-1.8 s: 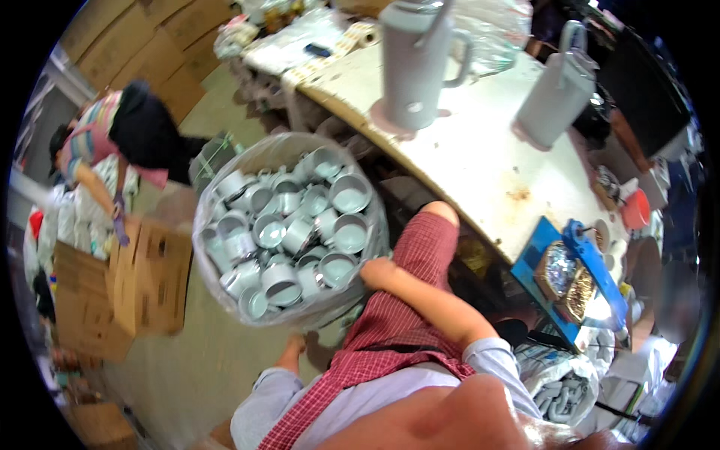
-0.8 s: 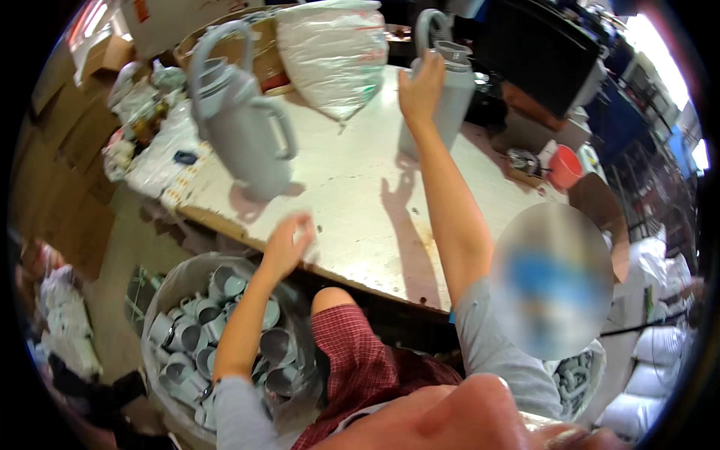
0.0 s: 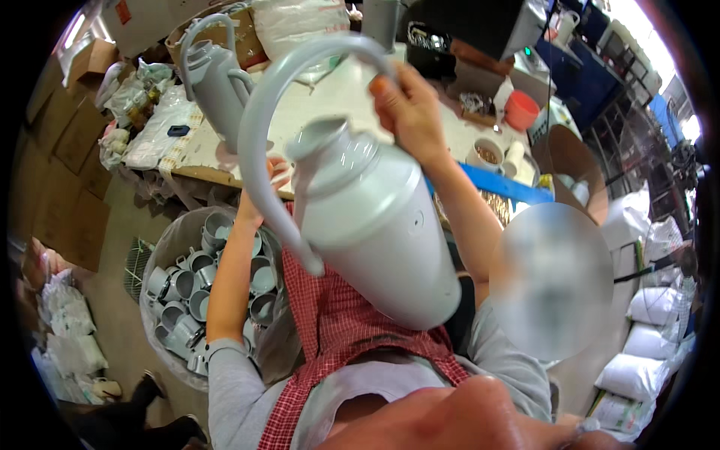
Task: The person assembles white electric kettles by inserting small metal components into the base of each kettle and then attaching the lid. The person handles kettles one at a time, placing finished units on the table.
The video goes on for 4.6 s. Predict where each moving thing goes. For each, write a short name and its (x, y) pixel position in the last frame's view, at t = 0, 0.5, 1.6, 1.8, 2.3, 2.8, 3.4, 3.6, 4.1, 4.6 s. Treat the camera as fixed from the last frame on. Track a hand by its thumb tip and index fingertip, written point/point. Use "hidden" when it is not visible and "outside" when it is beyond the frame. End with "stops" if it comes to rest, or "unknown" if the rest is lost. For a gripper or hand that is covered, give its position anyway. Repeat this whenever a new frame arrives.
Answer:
light grey kettle body with arched carry handle: (377, 231) (410, 272) (370, 263) (347, 253) (326, 230) (325, 219) (324, 225) (322, 222) (317, 246) (320, 259)
small brass screw: hidden hidden (459, 149) (441, 146) (440, 147) (447, 145) stops
left hand: (275, 171)/(284, 163) (374, 216)/(379, 195) (276, 233)/(283, 215) (245, 234)/(255, 218) (223, 241)/(238, 225) (226, 240)/(244, 225) (224, 248)/(240, 230) (223, 248)/(240, 229) (220, 256)/(236, 239) (223, 270)/(236, 259)
right hand: (374, 90)/(370, 76) (437, 205)/(440, 180) (461, 158)/(465, 157) (447, 152)/(452, 152) (445, 152)/(451, 153) (446, 150)/(450, 150) (447, 151)/(452, 150) (446, 152)/(454, 152) (470, 184)/(472, 175) (465, 212)/(461, 206)

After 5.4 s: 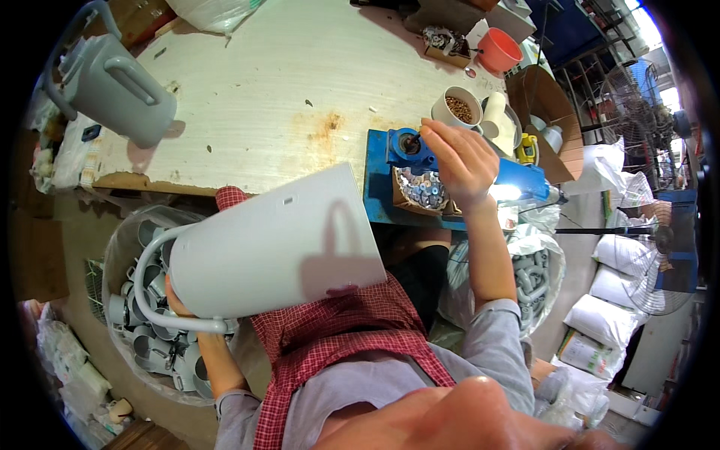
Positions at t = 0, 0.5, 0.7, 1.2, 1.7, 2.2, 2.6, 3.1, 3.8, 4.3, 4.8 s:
light grey kettle body with arched carry handle: (276, 245) (379, 154) (447, 155) (440, 155) (413, 152) (402, 148) (424, 158) (424, 154) (428, 159) (425, 159) (418, 156)
grey curved plastic side handle: hidden hidden hidden hidden hidden (542, 279) (572, 251) (471, 118) (465, 123) stops
left hand: (165, 278)/(178, 261) (223, 156)/(243, 164) (330, 149)/(336, 167) (325, 147)/(331, 169) (294, 137)/(303, 137) (277, 125)/(292, 129) (300, 139)/(313, 151) (351, 141)/(353, 162) (361, 140)/(359, 155) stops
right hand: (436, 142)/(430, 129) (482, 205)/(489, 189) (521, 214)/(521, 203) (520, 211)/(523, 199) (507, 230)/(517, 221) (533, 277)/(545, 272) (558, 248)/(576, 235) (482, 203)/(477, 172) (455, 141)/(448, 110) (450, 141)/(443, 112) (451, 144)/(444, 116)

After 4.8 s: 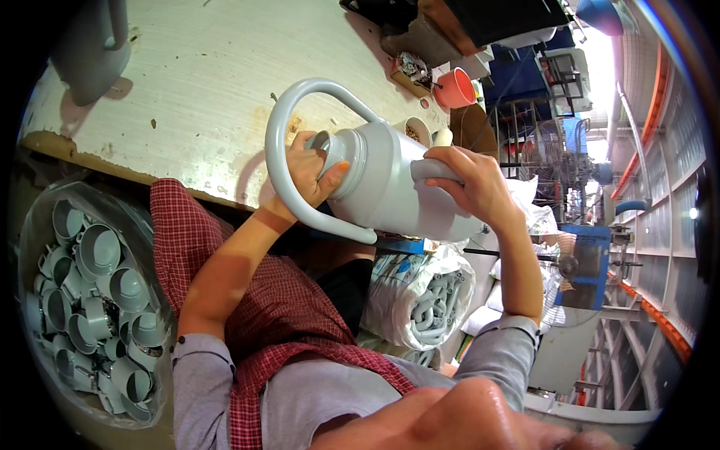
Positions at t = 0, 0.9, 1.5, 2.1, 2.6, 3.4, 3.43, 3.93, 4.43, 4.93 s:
light grey kettle body with arched carry handle: (396, 186) (243, 167) (217, 190) (214, 190) (211, 205) (234, 200) (234, 201) (319, 184) (301, 178) (319, 191)
grey curved plastic side handle: (443, 171) (201, 43) (170, 96) (148, 96) (140, 104) (183, 104) (183, 104) (301, 91) (308, 95) (351, 111)
left hand: (348, 163)/(331, 167) (97, 207)/(102, 190) (72, 256)/(94, 231) (73, 266)/(91, 239) (71, 284)/(85, 249) (84, 258)/(105, 236) (85, 257)/(106, 235) (126, 187)/(155, 174) (145, 168)/(170, 185) (138, 166)/(163, 194)
right hand: (430, 182)/(431, 156) (423, 228)/(427, 223) (412, 220)/(409, 211) (397, 161)/(400, 161) (374, 208)/(376, 201) (418, 171)/(424, 162) (417, 172)/(422, 162) (421, 206)/(430, 203) (442, 192)/(458, 179) (414, 158)/(420, 122)

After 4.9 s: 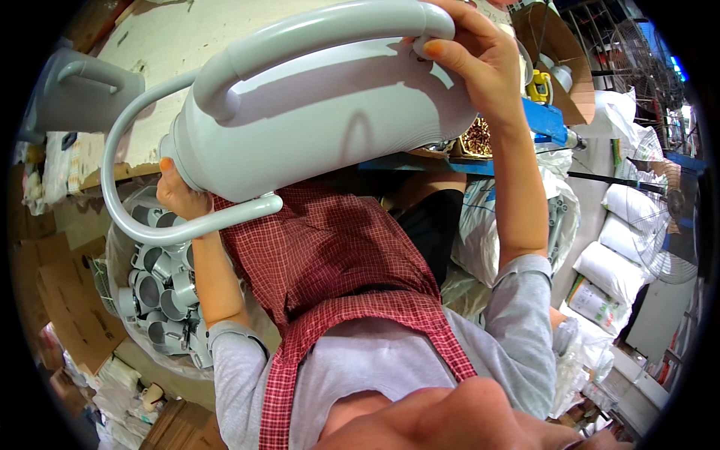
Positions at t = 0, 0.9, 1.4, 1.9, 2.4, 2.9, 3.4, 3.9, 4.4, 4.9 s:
light grey kettle body with arched carry handle: (321, 124) (276, 123) (266, 82) (230, 106) (305, 199) (295, 208) (277, 218) (245, 220) (251, 229) (202, 225)
grey curved plastic side handle: (321, 29) (267, 27) outside (183, 29) (233, 136) (196, 165) (241, 199) (155, 208) (164, 193) (183, 199)
round grey kettle base cap: hidden hidden hidden (500, 338) (537, 170) (455, 190) (431, 154) (412, 164) (386, 194) (316, 174)
left hand: (159, 162)/(193, 173) (173, 157)/(188, 162) (182, 148)/(198, 150) (202, 165)/(217, 164) (170, 239)/(186, 227) (181, 260)/(200, 241) (159, 297)/(177, 288) (137, 334)/(160, 329) (147, 282)/(158, 262) (122, 352)/(143, 348)
right hand: (421, 51)/(413, 7) (378, 63)/(388, 36) (536, 188)/(563, 182) (502, 356)/(499, 356) (533, 243)/(590, 219) (434, 299)/(486, 260) (443, 218)/(421, 187) (496, 225)/(446, 137) (459, 281)/(394, 109) (317, 129)/(300, 136)

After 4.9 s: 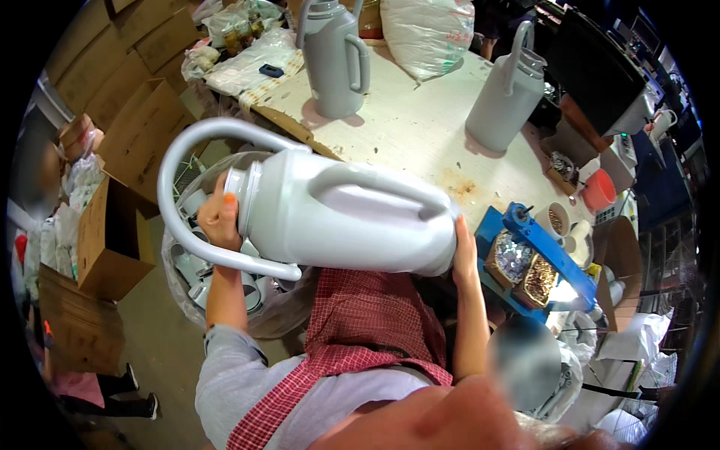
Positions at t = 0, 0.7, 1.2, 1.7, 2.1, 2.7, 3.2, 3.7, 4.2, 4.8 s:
light grey kettle body with arched carry handle: (343, 214) (326, 77) stops
light grey kettle body with arched carry handle: (505, 105) (505, 105) (492, 105) (407, 287) (411, 286) (404, 281) (403, 281) (409, 281) (403, 278) (399, 279)
grey curved plastic side handle: (380, 182) (374, 58) (365, 51) hidden hidden hidden hidden hidden hidden hidden
round grey kettle base cap: (448, 238) (335, 125) (334, 109) hidden hidden hidden hidden hidden hidden hidden
left hand: (229, 194)/(237, 215) (325, 18)/(315, 23) (325, 57)/(324, 54) (426, 178)/(443, 203) (445, 186)/(455, 210) (417, 180)/(433, 198) (419, 195)/(431, 199) (424, 206)/(405, 208) (413, 205)/(391, 201) (412, 209)/(386, 207)
right hand: (462, 217)/(443, 218) (527, 105)/(537, 87) (529, 42)/(523, 52) (492, 215)/(502, 198) (540, 287)/(544, 285) (540, 286)/(541, 283) (534, 286)/(537, 279) (531, 210)/(533, 208) (528, 205)/(532, 210) (504, 257)/(506, 254)

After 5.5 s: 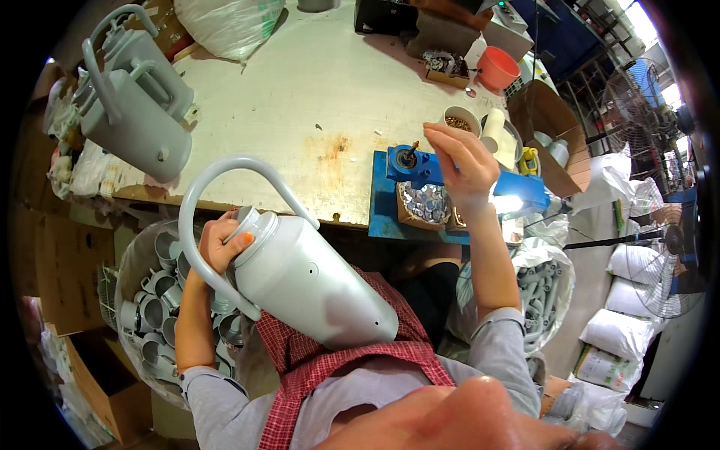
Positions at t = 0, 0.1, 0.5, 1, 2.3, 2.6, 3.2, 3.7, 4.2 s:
light grey kettle body with arched carry handle: (315, 282) (313, 282) (280, 254) (346, 168) (446, 171) (448, 174) (417, 170) (416, 164) (435, 169)
grey curved plastic side handle: hidden hidden hidden hidden hidden hidden (520, 292) (558, 288) (499, 116)
left hand: (250, 236)/(240, 244) (247, 237)/(238, 246) (156, 225)/(176, 231) (206, 163)/(229, 159) (327, 165)/(342, 180) (329, 166)/(343, 178) (298, 142)/(314, 141) (298, 147)/(311, 144) (350, 158)/(359, 171)
right hand: (435, 141)/(434, 131) (430, 142)/(428, 134) (444, 182)/(455, 153) (450, 225)/(463, 204) (535, 207)/(531, 205) (533, 205)/(533, 199) (517, 279)/(531, 279) (552, 287)/(552, 281) (468, 190)/(446, 170)

